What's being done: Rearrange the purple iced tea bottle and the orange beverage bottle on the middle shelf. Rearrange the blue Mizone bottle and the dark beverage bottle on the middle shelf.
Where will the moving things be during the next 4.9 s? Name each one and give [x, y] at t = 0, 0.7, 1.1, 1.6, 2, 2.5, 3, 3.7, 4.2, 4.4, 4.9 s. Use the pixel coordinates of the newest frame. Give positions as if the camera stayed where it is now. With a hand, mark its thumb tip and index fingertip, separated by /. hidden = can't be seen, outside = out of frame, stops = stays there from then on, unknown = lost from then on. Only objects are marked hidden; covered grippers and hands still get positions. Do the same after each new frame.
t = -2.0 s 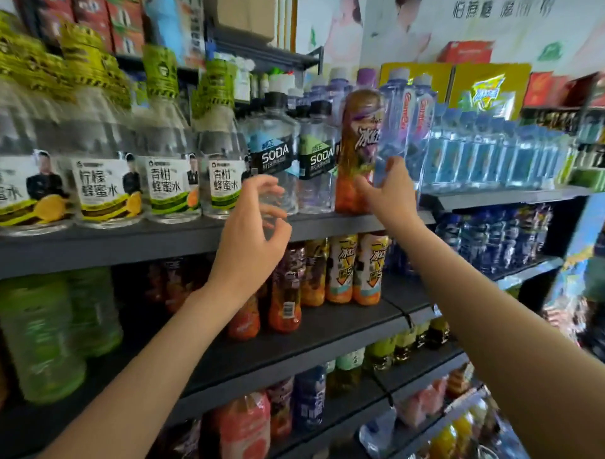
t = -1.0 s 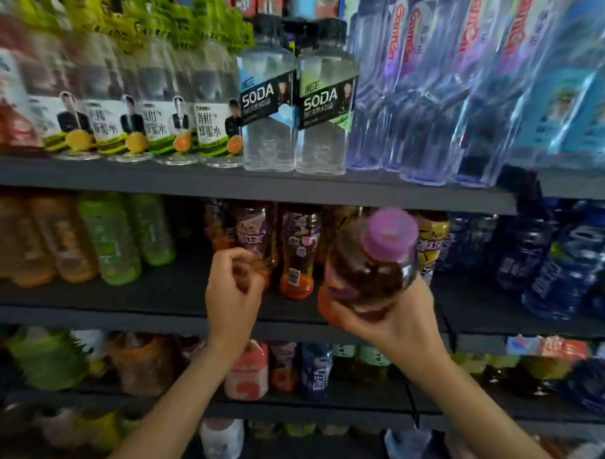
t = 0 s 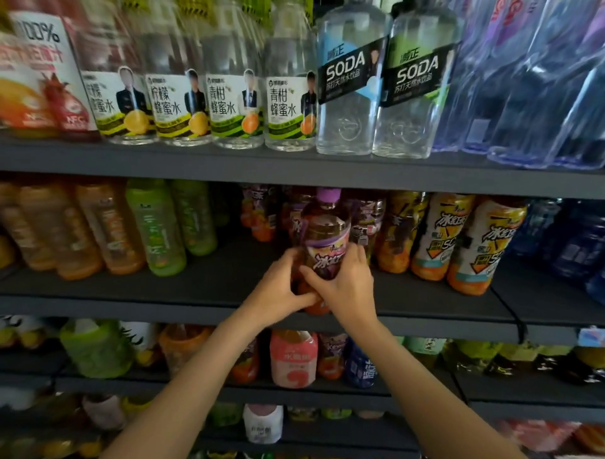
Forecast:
purple iced tea bottle: [324, 249] [273, 230] [280, 234] stops
blue Mizone bottle: [362, 362] [362, 362] [362, 362] [364, 357] [472, 388] outside [592, 251] [541, 232] [557, 225] stops
blue Mizone bottle: hidden hidden hidden hidden hidden outside outside outside [598, 239] stops
left hand: [321, 293]/[311, 249] [281, 240]/[264, 221] [264, 291]/[262, 269] [274, 361]/[278, 338] [414, 365]/[423, 348] outside [593, 307]/[594, 293] [547, 262]/[530, 257] outside [602, 265]/outside [595, 265]/outside
right hand: [302, 266]/[334, 244] [379, 299]/[373, 297] [389, 355]/[391, 355] [349, 349]/[387, 328] [452, 384]/[493, 369] outside [593, 259]/outside [586, 281]/[602, 266] outside outside outside

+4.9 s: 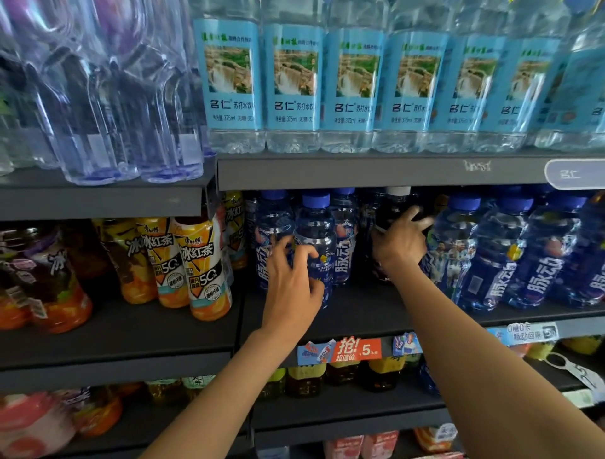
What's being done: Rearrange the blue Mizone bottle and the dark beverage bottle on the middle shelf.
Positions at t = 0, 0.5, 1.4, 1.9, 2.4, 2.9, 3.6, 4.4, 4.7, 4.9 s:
dark grape juice bottle with white cap: [392, 233] [385, 261] hidden hidden outside outside hidden hidden hidden hidden
right hand: [376, 229]/[418, 208] [364, 269]/[396, 237] unknown

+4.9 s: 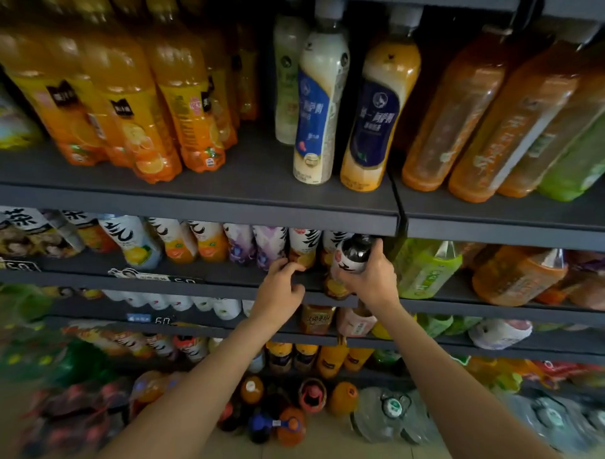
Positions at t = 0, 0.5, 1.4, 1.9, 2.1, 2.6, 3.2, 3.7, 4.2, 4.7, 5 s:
white Genki Forest bottle with black cap: [347, 265] [339, 257] [336, 256] [336, 256] [336, 256] [336, 256] hidden hidden hidden hidden hidden
purple iced tea bottle: [573, 278] [573, 278] [573, 278] [573, 278] [572, 278] outside outside outside outside stops
left hand: [297, 283]/[302, 267] [288, 274]/[294, 261] [562, 233]/[576, 225] outside outside outside outside outside outside outside outside
right hand: [332, 265]/[361, 245] [328, 247]/[354, 234] outside outside [575, 260]/[596, 250] outside outside outside outside outside outside

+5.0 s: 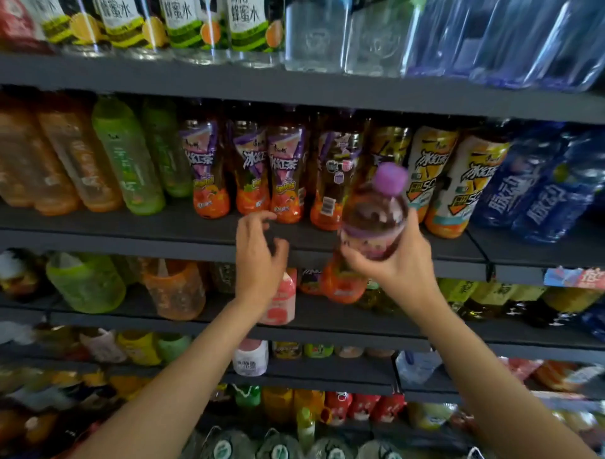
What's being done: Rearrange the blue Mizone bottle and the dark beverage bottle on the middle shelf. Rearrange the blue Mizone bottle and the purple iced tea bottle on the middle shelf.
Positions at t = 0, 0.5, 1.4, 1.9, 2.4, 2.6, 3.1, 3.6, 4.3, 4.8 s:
purple iced tea bottle: [366, 235] [378, 178] [374, 169] stops
left hand: [277, 236]/[273, 216] [338, 217]/[347, 194] [387, 243]/[395, 230] [595, 246]/[604, 234] outside outside outside outside outside outside
right hand: [341, 255]/[377, 221] [360, 175]/[401, 159] [459, 264]/[454, 261] outside outside outside outside outside outside outside

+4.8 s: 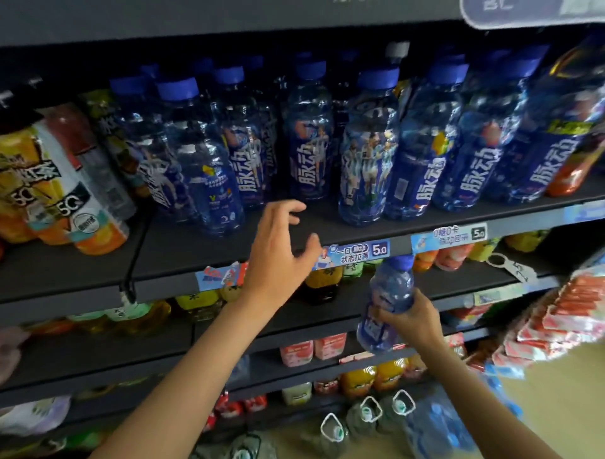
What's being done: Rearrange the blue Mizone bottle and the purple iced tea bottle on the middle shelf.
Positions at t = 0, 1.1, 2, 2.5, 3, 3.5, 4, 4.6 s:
blue Mizone bottle: [388, 303] [282, 161] [293, 156] [293, 156] [293, 156] hidden hidden hidden
purple iced tea bottle: [581, 159] [581, 159] outside outside [461, 240] hidden outside outside
left hand: [314, 234]/[303, 205] [304, 179]/[264, 151] [484, 160]/[481, 129] [495, 186]/[505, 132] [308, 283]/[277, 230] outside outside outside
right hand: [371, 313]/[393, 298] [372, 184]/[361, 185] [586, 112]/outside [602, 155]/outside [390, 254]/[432, 152] unknown

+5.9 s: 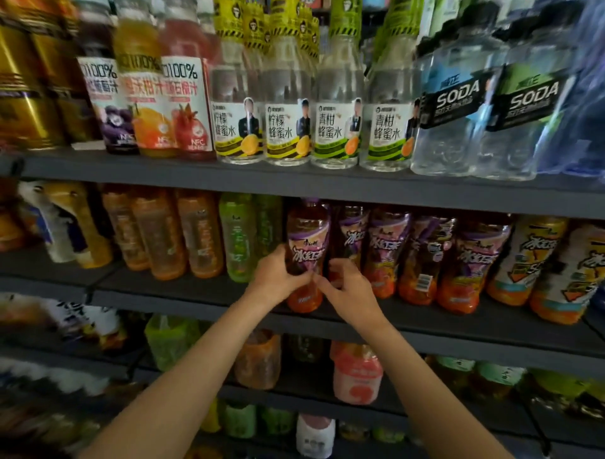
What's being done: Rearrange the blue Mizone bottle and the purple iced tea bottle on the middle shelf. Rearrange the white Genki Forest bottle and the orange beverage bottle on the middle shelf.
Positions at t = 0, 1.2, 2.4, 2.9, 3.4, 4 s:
left hand: [314, 270]/[298, 247] [273, 321]/[268, 300] outside outside outside outside
right hand: [313, 274]/[326, 260] [329, 353]/[332, 336] [47, 376]/[75, 361] outside/[16, 313] outside outside

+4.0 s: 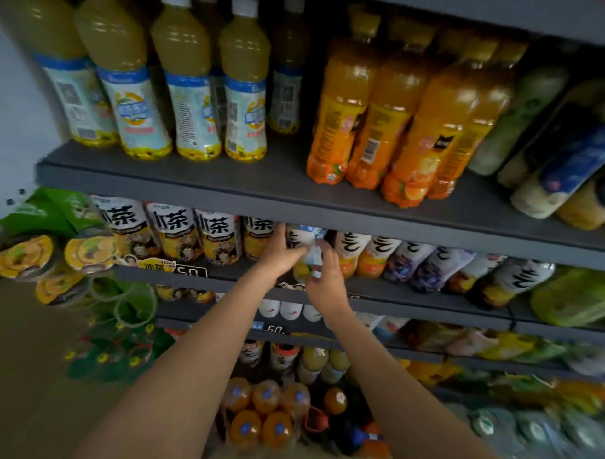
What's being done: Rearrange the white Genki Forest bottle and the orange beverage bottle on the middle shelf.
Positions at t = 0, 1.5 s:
left hand: [309, 246]/[290, 216] [301, 257]/[292, 241]
right hand: [311, 276]/[316, 240] [328, 285]/[323, 255]

